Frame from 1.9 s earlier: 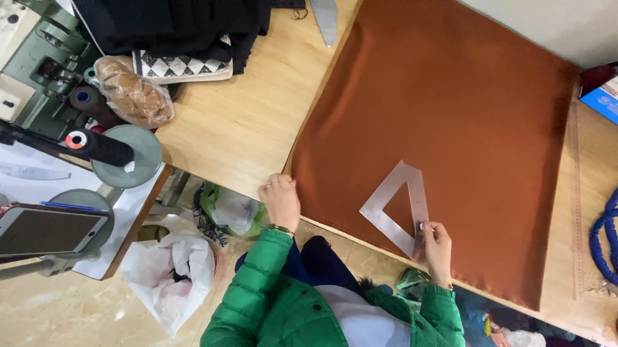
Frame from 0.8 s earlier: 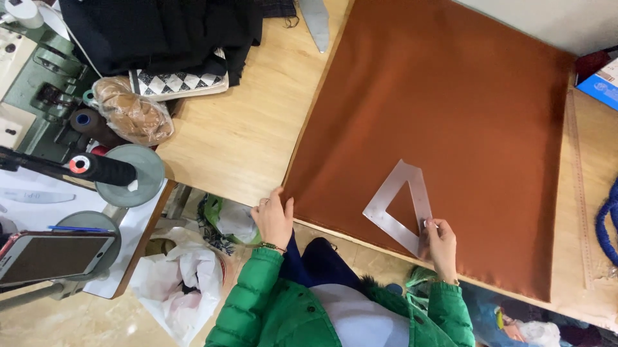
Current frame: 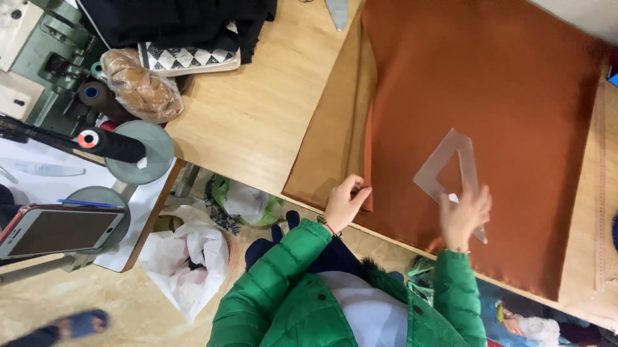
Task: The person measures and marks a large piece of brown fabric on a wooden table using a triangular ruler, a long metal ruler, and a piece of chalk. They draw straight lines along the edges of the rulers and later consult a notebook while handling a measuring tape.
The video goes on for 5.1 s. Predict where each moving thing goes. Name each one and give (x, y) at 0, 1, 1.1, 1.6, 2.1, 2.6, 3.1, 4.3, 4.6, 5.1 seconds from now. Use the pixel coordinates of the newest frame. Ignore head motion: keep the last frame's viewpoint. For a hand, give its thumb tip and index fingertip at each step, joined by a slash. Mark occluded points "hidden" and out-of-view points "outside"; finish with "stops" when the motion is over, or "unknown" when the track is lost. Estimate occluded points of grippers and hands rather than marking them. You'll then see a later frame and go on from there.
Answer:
clear triangular ruler: (452, 179) (487, 232) (487, 232) (487, 232) (487, 232) (457, 176) (453, 174) outside outside (368, 153)
left hand: (371, 189)/(364, 186) (307, 182)/(296, 163) (304, 184)/(293, 164) (302, 188)/(295, 185) (300, 177)/(296, 178) (302, 186)/(301, 172) (282, 154)/(274, 138) (277, 150)/(268, 138) (281, 147)/(274, 133) (297, 157)/(282, 141)
right hand: (442, 197)/(467, 182) (489, 200)/(479, 202) (490, 202)/(478, 201) (367, 168)/(369, 170) (309, 186)/(300, 182) (464, 202)/(481, 201) (459, 206)/(487, 205) (437, 28)/(446, 17) (418, 16)/(424, 6) (401, 181)/(409, 165)

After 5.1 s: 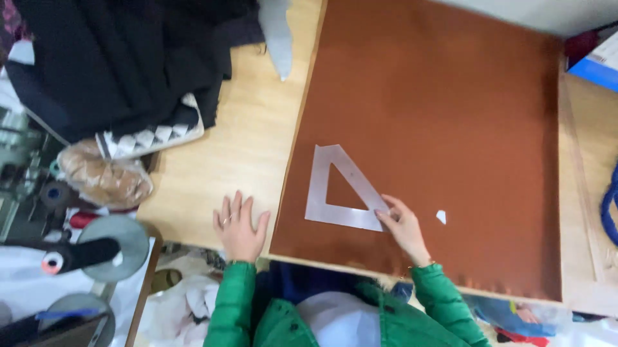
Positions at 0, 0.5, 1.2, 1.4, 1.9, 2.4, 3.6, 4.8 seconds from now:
clear triangular ruler: (340, 193) (315, 222) (321, 215) stops
small white chalk: (441, 217) (441, 217) (441, 217) (441, 217) (440, 214) (430, 220) (360, 250) (387, 255)
left hand: (269, 213)/(252, 199) (283, 244)/(279, 223) (292, 239)/(284, 220) (291, 237)/(283, 219) (291, 238)/(280, 217) (290, 251)/(282, 229) (290, 260)/(284, 233) (290, 260)/(286, 234)
right hand: (377, 214)/(382, 196) (351, 240)/(358, 223) (354, 252)/(365, 229) (353, 252)/(363, 229) (440, 218)/(452, 211) (439, 222)/(435, 225) (365, 249)/(360, 251) (393, 253)/(385, 250)

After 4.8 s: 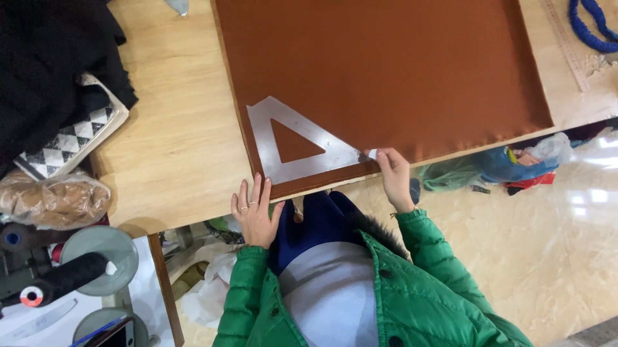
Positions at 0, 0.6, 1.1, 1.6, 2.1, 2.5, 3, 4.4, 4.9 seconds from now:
clear triangular ruler: (295, 144) (302, 148) (302, 148) (302, 148) (302, 148) (302, 148) (302, 148) (187, 191) (162, 178)
small white chalk: (373, 154) (374, 120) (317, 117) (266, 176) (269, 196) (269, 195) (269, 193) (275, 204) (382, 177)
left hand: (285, 201)/(269, 179) (289, 204)/(262, 181) (298, 188)/(276, 179) (322, 156)/(284, 158) (323, 155)/(289, 157) (323, 155)/(281, 158) (324, 156)/(284, 159) (180, 167)/(156, 165) (290, 177)/(265, 152)
right hand: (378, 150)/(369, 150) (380, 114)/(373, 119) (324, 118)/(317, 115) (268, 171)/(265, 171) (273, 191)/(273, 184) (244, 89)/(250, 89) (272, 190)/(270, 187) (279, 198)/(281, 198) (384, 178)/(380, 177)

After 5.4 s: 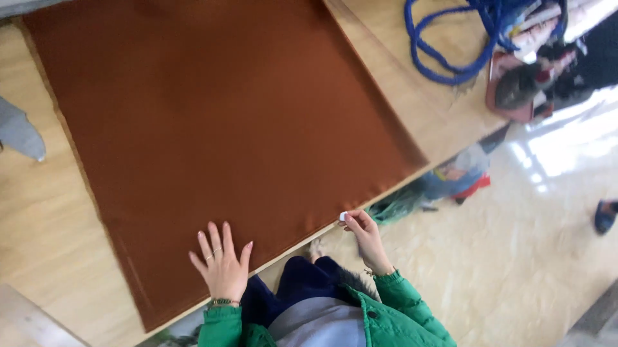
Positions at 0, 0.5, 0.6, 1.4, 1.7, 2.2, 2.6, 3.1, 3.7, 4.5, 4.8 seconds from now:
small white chalk: (343, 217) (299, 181) (276, 187) (256, 186) (258, 192) (253, 185) (217, 148) (177, 96) (187, 190) (167, 250) (174, 228)
long metal ruler: hidden hidden hidden outside outside outside outside (173, 126) (199, 217) (171, 217) (148, 205)
left hand: (251, 246)/(225, 225) (168, 253)/(136, 268) (140, 246)/(102, 258) outside outside outside outside (145, 263)/(149, 239) outside outside (205, 346)/(212, 346)
right hand: (347, 217)/(343, 217) (302, 181)/(300, 182) (279, 186)/(277, 187) (258, 185)/(258, 188) (258, 185)/(258, 186) (255, 186)/(254, 185) (219, 151)/(215, 150) (170, 94)/(170, 100) (190, 194)/(188, 185) (166, 251)/(162, 253) (176, 229)/(173, 226)

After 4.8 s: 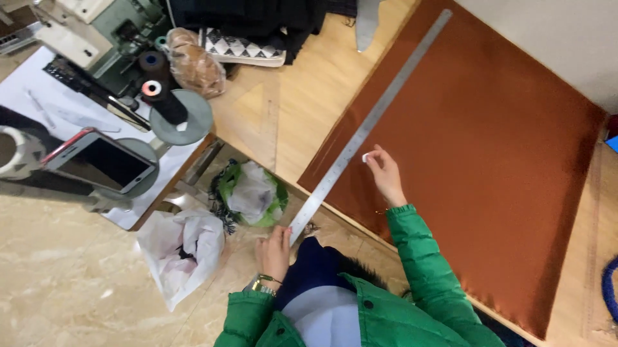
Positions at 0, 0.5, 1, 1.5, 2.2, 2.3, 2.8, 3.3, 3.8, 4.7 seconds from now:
small white chalk: (366, 157) (361, 126) (361, 119) (364, 113) (364, 112) (365, 113) stops
long metal ruler: (365, 130) (357, 127) (357, 120) (354, 123) (356, 119) (357, 118) (356, 120) (354, 126) (356, 123) (359, 121)
left hand: (290, 231)/(287, 235) (301, 203)/(295, 204) (310, 205)/(309, 187) (312, 206)/(309, 187) (347, 205)/(330, 182) (347, 206)/(330, 182) (349, 208)/(331, 183) (351, 208)/(333, 183) (357, 206)/(336, 181) (354, 199)/(332, 180)
right hand: (367, 160)/(366, 156) (361, 125)/(361, 124) (363, 117)/(363, 117) (367, 111)/(366, 113) stops

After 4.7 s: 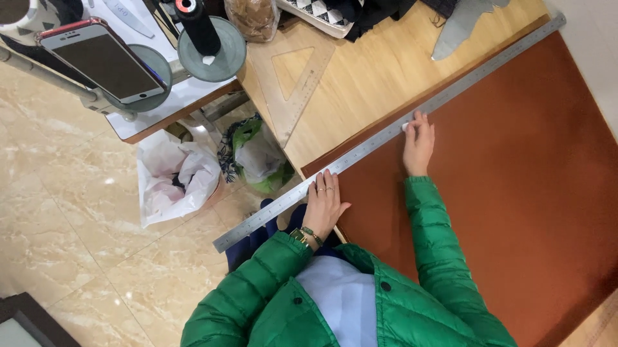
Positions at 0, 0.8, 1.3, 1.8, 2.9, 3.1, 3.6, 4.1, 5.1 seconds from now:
small white chalk: (406, 126) (419, 132) (356, 154) (313, 168) (414, 142) (411, 141) (379, 120) hidden hidden
left hand: (350, 204)/(336, 175) (350, 204)/(333, 174) (350, 199)/(333, 173) (350, 196)/(333, 172) (361, 184)/(349, 165) (376, 168)/(372, 140) (379, 162)/(380, 130) (381, 156)/(385, 121) (426, 121)/(420, 114)
right hand: (409, 125)/(407, 127) (426, 132)/(424, 130) (353, 157)/(354, 146) (311, 169)/(310, 167) (414, 142)/(413, 138) (408, 144)/(410, 134) (378, 123)/(385, 122) (403, 104)/(406, 108) (434, 86)/(433, 87)

